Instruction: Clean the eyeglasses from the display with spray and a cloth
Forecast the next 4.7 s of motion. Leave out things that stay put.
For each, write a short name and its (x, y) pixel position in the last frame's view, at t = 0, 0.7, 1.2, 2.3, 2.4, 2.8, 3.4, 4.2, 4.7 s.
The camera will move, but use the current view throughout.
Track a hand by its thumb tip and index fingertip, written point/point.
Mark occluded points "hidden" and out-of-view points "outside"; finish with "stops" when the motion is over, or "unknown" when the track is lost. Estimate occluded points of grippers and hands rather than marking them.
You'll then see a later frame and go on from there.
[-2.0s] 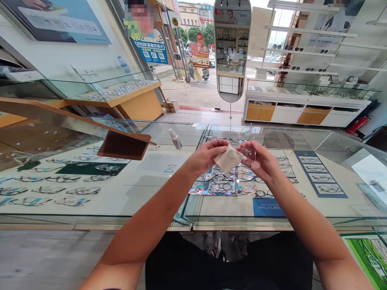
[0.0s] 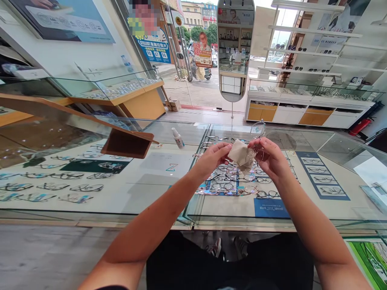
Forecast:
beige cleaning cloth: (241, 155) (243, 157) (240, 157) (223, 147) (226, 149) (237, 135) (225, 145) (247, 136) (254, 132)
thin metal-framed eyeglasses: (258, 141) (257, 141) (257, 143) (249, 110) (253, 108) (271, 102) (266, 112) (274, 101) (298, 92)
left hand: (234, 146)/(234, 149) (240, 152)/(239, 156) (230, 144)/(227, 152) (227, 118)/(230, 125) (229, 120)/(235, 122) (233, 114)/(239, 110) (238, 109)/(233, 97) (251, 124)/(255, 124) (241, 142)/(238, 145)
right hand: (259, 140)/(256, 145) (256, 142)/(253, 145) (257, 141)/(255, 145) (249, 104)/(245, 113) (254, 102)/(251, 108) (275, 96)/(269, 102) (273, 112)/(266, 122) (273, 99)/(268, 110) (300, 82)/(294, 93)

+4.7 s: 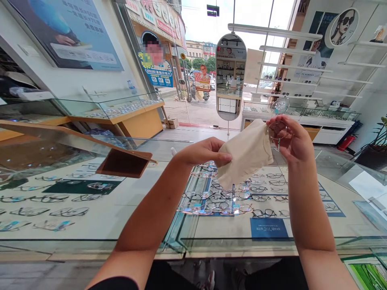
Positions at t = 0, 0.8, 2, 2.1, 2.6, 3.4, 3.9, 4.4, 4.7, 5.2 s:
beige cleaning cloth: (246, 153) (232, 150) (236, 150) (235, 149) (234, 143) (237, 146) (239, 146) (236, 147) (228, 141) (225, 151)
thin metal-framed eyeglasses: (279, 121) (251, 128) (246, 121) (241, 121) (238, 123) (243, 127) (243, 127) (242, 127) (239, 125) (231, 138)
left hand: (234, 162)/(232, 164) (231, 144)/(227, 145) (243, 131)/(244, 140) (245, 135)/(243, 139) (234, 126)/(233, 141) (241, 133)/(241, 141) (242, 135)/(244, 141) (234, 125)/(237, 138) (210, 109)/(219, 126) (223, 123)/(225, 131)
right hand: (280, 114)/(277, 121) (251, 126)/(248, 131) (239, 122)/(235, 125) (239, 123)/(235, 125) (237, 126)/(228, 124) (241, 125)/(240, 128) (243, 125)/(242, 128) (241, 124)/(240, 128) (245, 125)/(245, 130) (233, 136)/(234, 141)

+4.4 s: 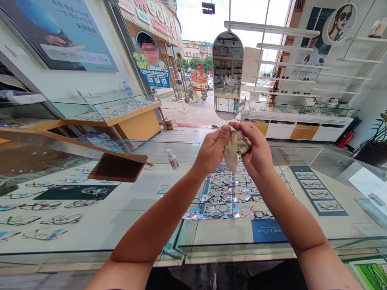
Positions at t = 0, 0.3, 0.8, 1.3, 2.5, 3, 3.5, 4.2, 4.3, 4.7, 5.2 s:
beige cleaning cloth: (235, 147) (226, 141) (223, 152) (222, 151) (223, 156) (227, 154) (224, 154) (223, 140) (222, 134) (224, 129) (232, 135)
thin metal-framed eyeglasses: (240, 126) (237, 124) (229, 138) (227, 138) (227, 139) (229, 139) (229, 138) (242, 133) (241, 130) (236, 129) (245, 125)
left hand: (231, 124)/(236, 138) (206, 108)/(217, 125) (220, 122)/(223, 131) (221, 121)/(221, 134) (234, 133)/(227, 134) (231, 138)/(227, 132) (225, 128)/(225, 131) (201, 105)/(213, 113) (196, 103)/(206, 109) (209, 107)/(220, 116) (225, 121)/(231, 130)
right hand: (240, 123)/(239, 127) (243, 124)/(244, 129) (231, 136)/(233, 141) (229, 138)/(230, 143) (227, 141)/(230, 145) (231, 138)/(234, 143) (230, 138)/(234, 144) (241, 127)/(243, 133) (243, 126)/(246, 130) (232, 130)/(236, 135) (242, 128)/(242, 135)

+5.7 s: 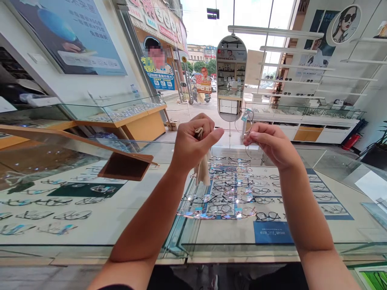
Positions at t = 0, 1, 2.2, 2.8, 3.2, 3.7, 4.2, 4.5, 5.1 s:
beige cleaning cloth: (203, 164) (195, 140) (197, 142) (200, 142) (201, 144) (199, 142) (198, 142) (198, 141) (202, 158)
thin metal-framed eyeglasses: (247, 130) (233, 122) (235, 122) (237, 121) (238, 122) (237, 124) (236, 125) (236, 124) (236, 119)
left hand: (226, 130)/(208, 141) (225, 133)/(209, 109) (228, 134)/(217, 109) (225, 134)/(218, 110) (229, 137)/(219, 113) (228, 139)/(217, 112) (230, 140)/(216, 109) (230, 140)/(216, 109) (223, 133)/(214, 107)
right hand: (249, 134)/(251, 140) (265, 123)/(265, 123) (267, 125)/(260, 124) (269, 127)/(261, 124) (270, 125)/(261, 125) (268, 126)/(261, 127) (267, 126)/(261, 129) (267, 126)/(260, 128) (267, 125)/(261, 124)

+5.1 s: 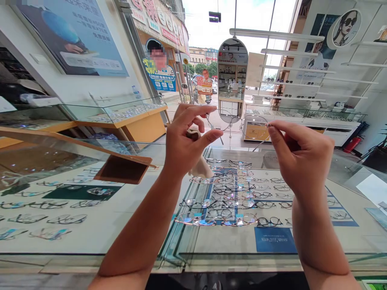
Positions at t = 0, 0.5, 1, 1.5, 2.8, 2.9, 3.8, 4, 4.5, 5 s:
beige cleaning cloth: (201, 163) (208, 163) (199, 147) (196, 146) (196, 146) (196, 147) (200, 147) (201, 150) (211, 168) (215, 170)
left hand: (224, 136)/(215, 109) (226, 130)/(214, 107) (226, 133)/(205, 110) (227, 133)/(203, 107) (224, 129)/(197, 106) (225, 129)/(197, 106) (230, 134)/(199, 108) (232, 137)/(200, 110) (231, 128)/(204, 115) (230, 128)/(205, 116)
right hand: (271, 129)/(264, 128) (275, 126)/(263, 125) (270, 126)/(262, 125) (272, 123)/(263, 120) (268, 117)/(259, 117) (268, 117)/(259, 116) (268, 119)/(261, 117) (268, 119)/(262, 116) (268, 118)/(261, 118) (266, 120)/(261, 119)

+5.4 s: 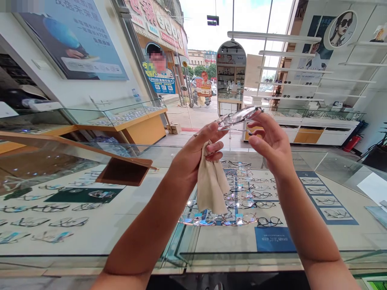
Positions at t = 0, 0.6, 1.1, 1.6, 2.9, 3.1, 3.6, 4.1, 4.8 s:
beige cleaning cloth: (211, 182) (208, 191) (207, 190) (209, 191) (156, 176) (153, 175) (162, 179) (182, 184) (182, 189)
thin metal-framed eyeglasses: (240, 118) (245, 133) (238, 134) (240, 133) (203, 178) (202, 185) (198, 183) (198, 191) (198, 191)
left hand: (221, 120)/(221, 126) (235, 134)/(236, 145) (232, 131)/(236, 141) (233, 134)/(236, 145) (182, 141)/(180, 144) (179, 144)/(178, 146) (187, 149)/(186, 152) (198, 171)/(197, 171) (202, 180)/(201, 181)
right hand: (248, 135)/(244, 111) (239, 140)/(238, 133) (243, 143)/(236, 128) (238, 139)/(234, 135) (212, 179)/(213, 182) (209, 187)/(209, 189) (204, 186)/(208, 186) (271, 158)/(277, 164) (268, 162)/(272, 167)

